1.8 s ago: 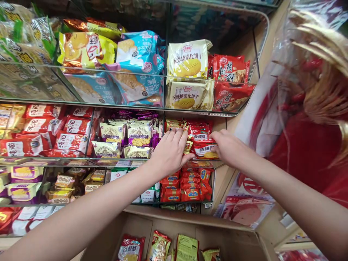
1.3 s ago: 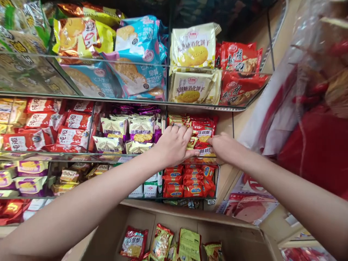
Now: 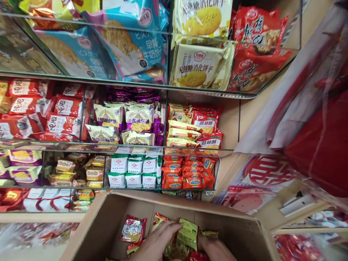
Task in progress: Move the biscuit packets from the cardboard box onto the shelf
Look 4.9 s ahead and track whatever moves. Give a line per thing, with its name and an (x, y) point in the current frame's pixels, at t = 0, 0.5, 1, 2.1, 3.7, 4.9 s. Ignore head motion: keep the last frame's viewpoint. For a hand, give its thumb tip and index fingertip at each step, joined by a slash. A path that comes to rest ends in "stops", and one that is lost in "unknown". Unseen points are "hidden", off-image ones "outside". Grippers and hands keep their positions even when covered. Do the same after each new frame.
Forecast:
red walnut biscuit packet: (198, 256) (202, 217) (209, 222) (210, 212) (209, 140) (209, 144)
left hand: outside/(186, 229) (186, 195)/(191, 199) (191, 197)/(193, 208) (189, 187)/(191, 199) (201, 146)/(199, 115) (175, 230)/(176, 220)
right hand: outside/(196, 255) (220, 205)/(218, 209) (241, 213)/(225, 216) (239, 197)/(229, 206) (211, 142)/(206, 130) (188, 239)/(184, 234)

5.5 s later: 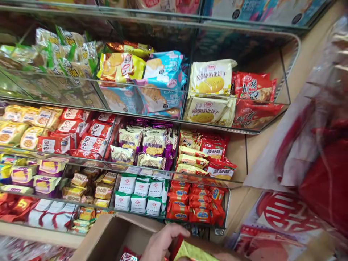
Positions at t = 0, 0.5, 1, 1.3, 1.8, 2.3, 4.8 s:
yellow biscuit packet with red edges: (194, 252) (224, 151) (192, 141) (192, 141) (192, 139) (192, 142) (192, 142)
left hand: (185, 257)/(187, 230) (199, 183)/(197, 158) (202, 178)/(196, 154) (201, 176)/(195, 151) (209, 174)/(195, 145) (209, 180)/(196, 145) outside/(179, 257)

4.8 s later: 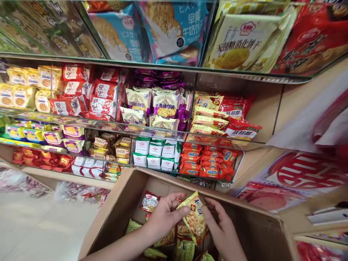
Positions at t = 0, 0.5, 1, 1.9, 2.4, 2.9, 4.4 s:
yellow biscuit packet with red edges: (194, 215) (199, 201) (260, 146) (214, 99) (215, 98) (216, 99) (205, 93)
left hand: (192, 207)/(189, 197) (186, 191)/(182, 198) (197, 158)/(203, 146) (221, 126)/(214, 92) (215, 134)/(215, 93) (211, 132)/(215, 96) (203, 133)/(207, 112)

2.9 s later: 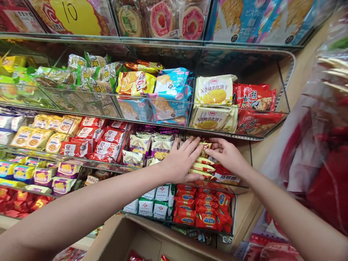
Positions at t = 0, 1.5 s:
yellow biscuit packet with red edges: (204, 149) (197, 139)
left hand: (203, 178)/(203, 147) (196, 179)/(198, 159)
right hand: (205, 151)/(205, 143) (196, 133)/(194, 131)

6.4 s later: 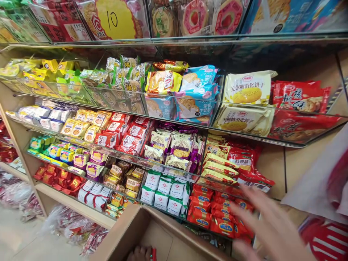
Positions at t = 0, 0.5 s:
red and white biscuit packet: (166, 254) outside
right hand: (236, 232)/(229, 205) outside/(209, 257)

